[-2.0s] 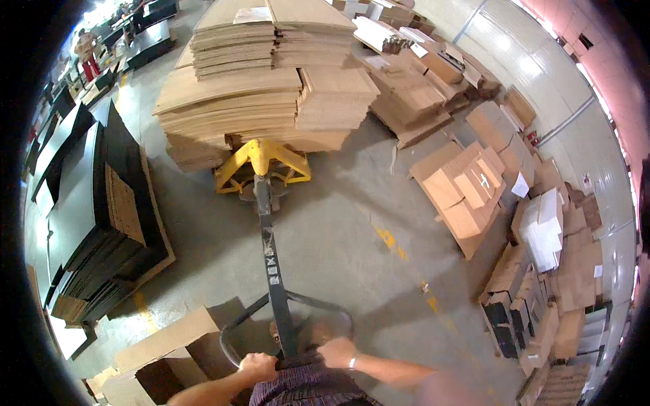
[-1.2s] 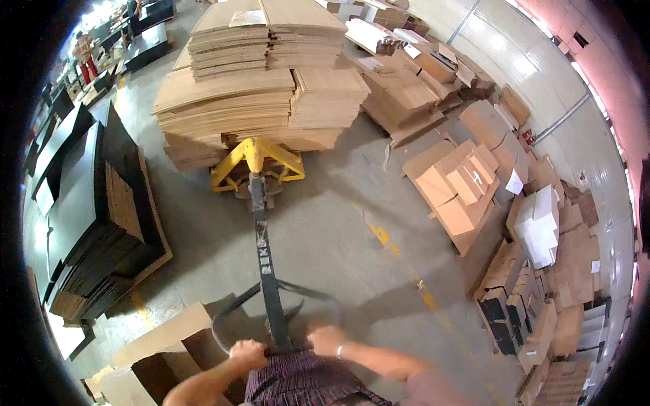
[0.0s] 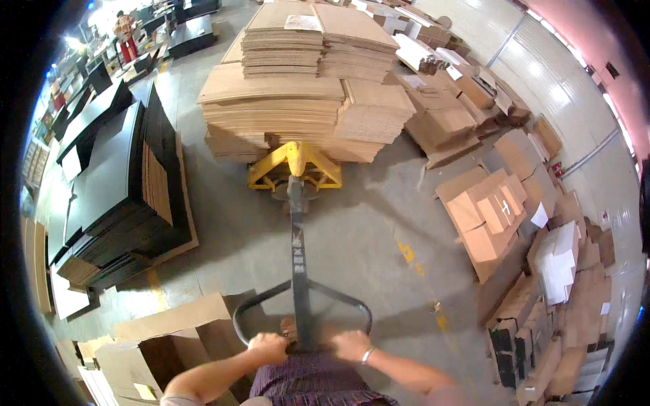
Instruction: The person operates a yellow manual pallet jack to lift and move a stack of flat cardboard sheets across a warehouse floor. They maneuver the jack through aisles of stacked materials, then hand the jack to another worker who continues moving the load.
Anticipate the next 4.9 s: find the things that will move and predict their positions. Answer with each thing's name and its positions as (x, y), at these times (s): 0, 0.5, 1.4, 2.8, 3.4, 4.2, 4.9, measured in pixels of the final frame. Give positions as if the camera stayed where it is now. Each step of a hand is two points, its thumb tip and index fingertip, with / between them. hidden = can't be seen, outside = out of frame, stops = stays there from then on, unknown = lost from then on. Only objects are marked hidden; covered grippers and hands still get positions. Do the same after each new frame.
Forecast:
yellow manual pallet jack: (296, 181) (299, 181) (297, 180) (306, 98) (297, 99) (300, 92) (310, 75)
stack of flat brown sheets: (305, 88) (305, 88) (305, 88) (312, 54) (310, 58) (310, 58) (319, 52)
left hand: (283, 354)/(281, 348) (285, 359)/(285, 354) (281, 352)/(276, 346) (282, 41)/(276, 35) (285, 37)/(281, 32) (289, 26)/(283, 22) (285, 21)/(281, 16)
right hand: (336, 349)/(339, 345) (338, 355)/(337, 353) (341, 345)/(342, 341) (357, 47)/(354, 44) (356, 43)/(360, 39) (352, 33)/(354, 29) (342, 23)/(344, 24)

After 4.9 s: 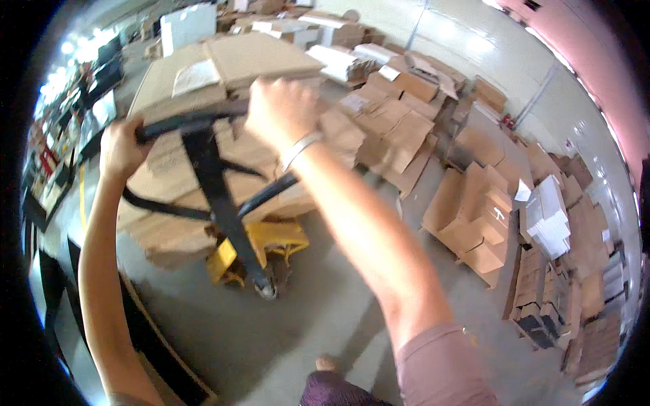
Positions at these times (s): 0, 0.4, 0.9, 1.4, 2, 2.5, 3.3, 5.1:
yellow manual pallet jack: (251, 251) (260, 226) (298, 192) (294, 182) (286, 168) (280, 156) (275, 143) (250, 75)
stack of flat brown sheets: (234, 142) (263, 108) (266, 103) (264, 103) (263, 96) (262, 88) (260, 86) (232, 54)
left hand: (151, 138)/(140, 130) (154, 121)/(146, 120) (152, 104)/(145, 104) (155, 101)/(153, 96) (161, 89)/(161, 78) (171, 75)/(171, 65) (180, 63)/(181, 54) (232, 41)/(231, 38)
right hand: (262, 101)/(266, 102) (243, 99)/(245, 105) (225, 95)/(227, 99) (229, 86)/(231, 89) (234, 70)/(237, 71) (242, 56)/(244, 58) (245, 47)/(247, 47) (276, 35)/(278, 37)

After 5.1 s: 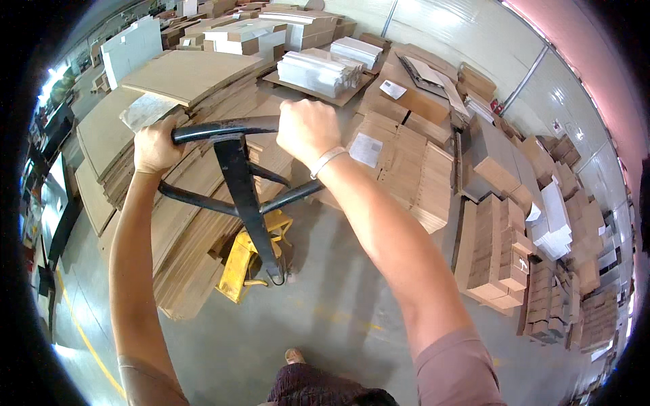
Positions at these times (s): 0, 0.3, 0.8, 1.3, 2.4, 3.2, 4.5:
yellow manual pallet jack: (258, 247) (247, 239) (236, 232) (224, 222) (213, 190) (209, 219) (211, 336)
stack of flat brown sheets: (188, 162) (177, 159) (162, 154) (148, 157) (148, 142) (130, 163) (119, 288)
left hand: (179, 136)/(173, 129) (181, 130)/(174, 124) (187, 121)/(181, 115) (193, 107)/(186, 103) (195, 92)/(190, 88) (185, 129)/(185, 125) (221, 274)/(220, 273)
right hand: (289, 119)/(292, 122) (289, 111)/(290, 113) (289, 105)/(292, 109) (289, 91)/(291, 93) (283, 84)/(284, 86) (280, 114)/(275, 101) (308, 232)/(315, 227)

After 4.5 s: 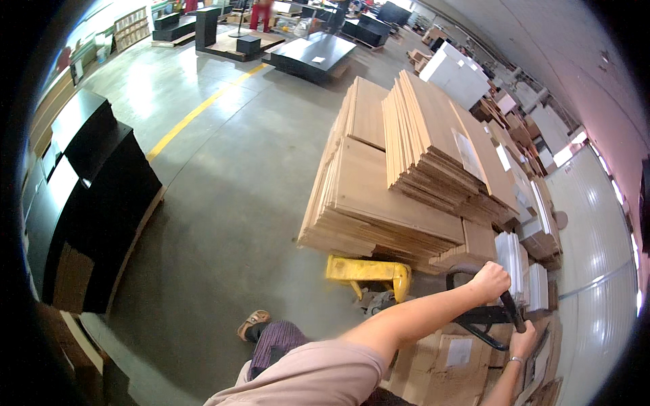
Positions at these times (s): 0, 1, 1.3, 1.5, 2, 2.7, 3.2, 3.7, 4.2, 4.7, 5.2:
yellow manual pallet jack: (386, 279) (341, 290) (334, 296) (325, 300) (299, 321) (264, 394) (222, 386) (166, 358) (137, 356) (126, 384) (123, 394)
stack of flat brown sheets: (411, 178) (368, 186) (360, 189) (356, 190) (336, 207) (322, 300) (262, 297) (191, 271) (142, 287) (107, 360) (105, 382)
left hand: (499, 287)/(496, 286) (330, 338)/(333, 337) (307, 338)/(311, 337) (293, 338)/(299, 336) (254, 339)/(260, 337) (182, 342)/(183, 342) (149, 320)/(145, 318) (114, 307)/(112, 305) (92, 329)/(89, 326) (114, 404)/(113, 402) unknown
right hand: (517, 327)/(523, 328) (366, 404)/(371, 404) outside outside outside outside outside (130, 392)/(133, 402) outside unknown

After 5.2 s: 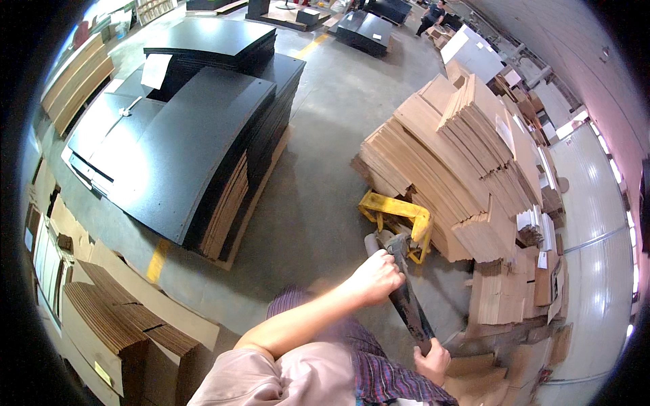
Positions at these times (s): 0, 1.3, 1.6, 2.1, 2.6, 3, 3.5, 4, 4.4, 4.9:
yellow manual pallet jack: (405, 222) (427, 312) (437, 340) (442, 375) outside outside outside outside outside hidden
stack of flat brown sheets: (454, 167) (488, 228) (502, 260) (516, 293) (509, 327) (501, 372) outside outside hidden hidden
left hand: (388, 287)/(388, 283) (354, 381)/(360, 377) outside outside outside outside outside outside unknown
right hand: (415, 349)/(427, 346) outside outside outside outside outside outside outside unknown

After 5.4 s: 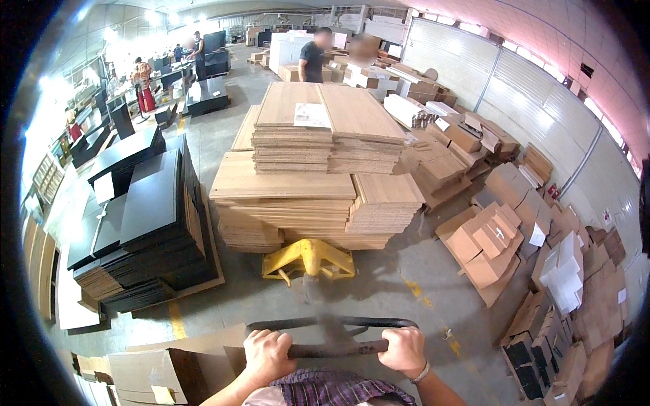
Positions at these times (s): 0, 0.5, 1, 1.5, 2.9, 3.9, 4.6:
yellow manual pallet jack: (310, 266) (311, 265) (314, 266) (316, 266) (314, 264) (319, 246) (305, 226)
left hand: (291, 355)/(283, 350) (292, 355)/(283, 349) (292, 356)/(283, 349) (291, 359)/(283, 348) (290, 353)/(284, 345) (287, 267)/(280, 255) (276, 188)/(271, 181)
right hand: (382, 347)/(389, 343) (383, 347)/(387, 342) (384, 349)/(387, 343) (381, 348)/(385, 343) (381, 345)/(388, 341) (375, 273)/(397, 262) (349, 205)/(368, 202)

